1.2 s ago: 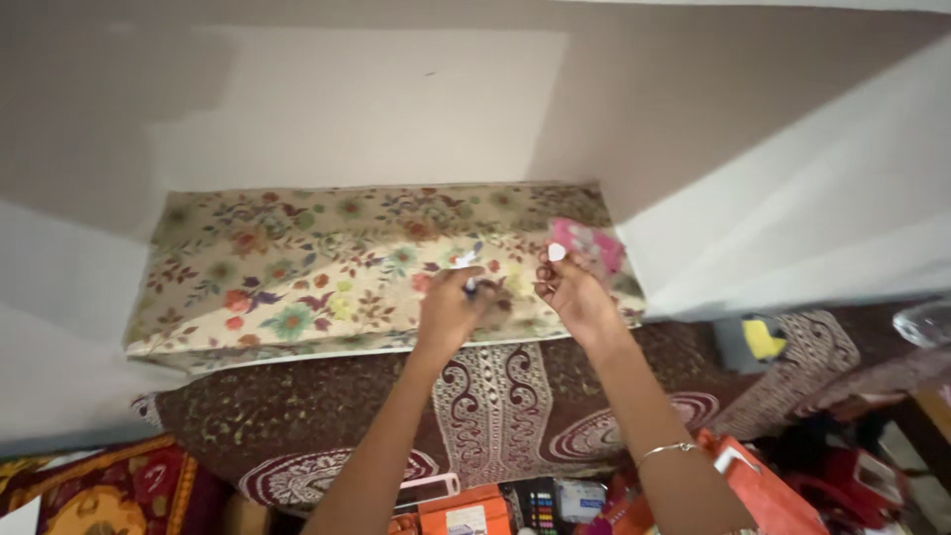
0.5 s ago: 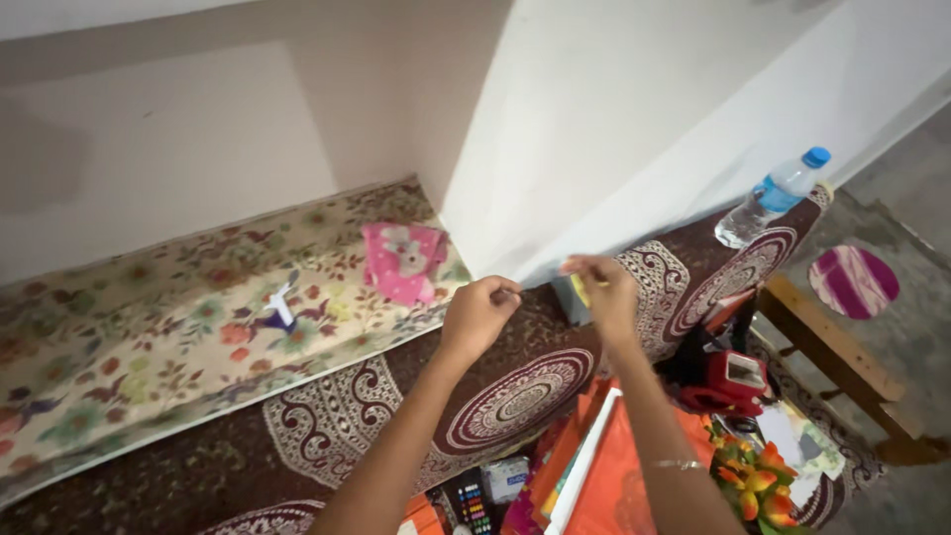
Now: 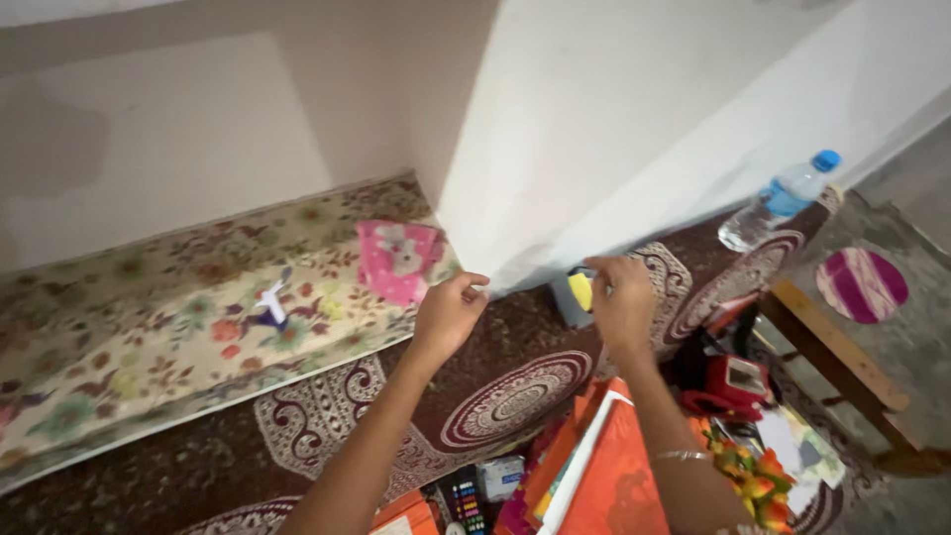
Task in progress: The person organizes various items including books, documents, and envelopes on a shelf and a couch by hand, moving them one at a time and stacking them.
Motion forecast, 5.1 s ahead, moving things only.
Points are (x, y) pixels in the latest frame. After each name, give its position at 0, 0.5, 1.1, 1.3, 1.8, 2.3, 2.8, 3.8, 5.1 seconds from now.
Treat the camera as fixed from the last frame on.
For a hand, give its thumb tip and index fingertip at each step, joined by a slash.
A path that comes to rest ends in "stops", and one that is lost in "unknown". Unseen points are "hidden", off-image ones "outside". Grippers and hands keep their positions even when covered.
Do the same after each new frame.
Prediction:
pink cloth with bunny print: (397, 259) (397, 259) (397, 259) (397, 259) (397, 259) (397, 259) (397, 259) (401, 248) (359, 201)
twisted white wrapper strip: (273, 300) (285, 293) (287, 310) (310, 314) (375, 324) (449, 335) (608, 276) hidden hidden
left hand: (486, 295)/(485, 282) (280, 358)/(256, 326) (272, 374)/(270, 337) (273, 373)/(271, 337) (276, 361)/(274, 328) (455, 336)/(457, 342) (523, 327)/(519, 312) (352, 304)/(339, 283) (311, 338)/(265, 294)
right hand: (597, 275)/(589, 266) (299, 310)/(307, 294) (318, 300)/(319, 293) (322, 292)/(317, 289) (332, 351)/(329, 353) (465, 315)/(462, 313) (616, 270)/(617, 265) (425, 277)/(427, 248) (341, 219)/(331, 198)

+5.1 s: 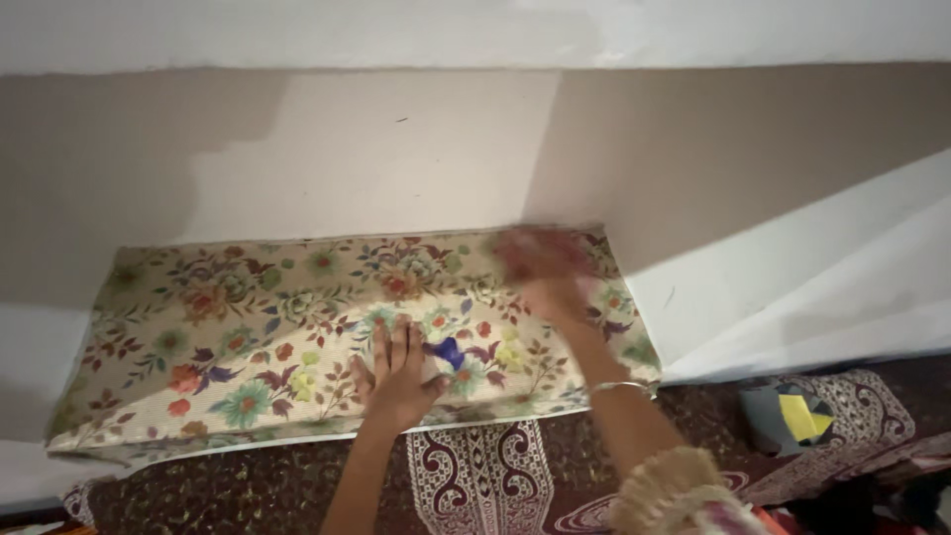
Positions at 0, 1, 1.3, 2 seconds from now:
pink cloth with bunny print: (544, 257) (448, 384) (329, 493) outside
left hand: (450, 381)/(413, 324) (408, 367)/(401, 333) (303, 389)/(321, 395) (279, 482)/(288, 458)
right hand: (510, 267)/(503, 242) (488, 338)/(470, 319) (370, 412)/(382, 383) (346, 518)/(356, 483)

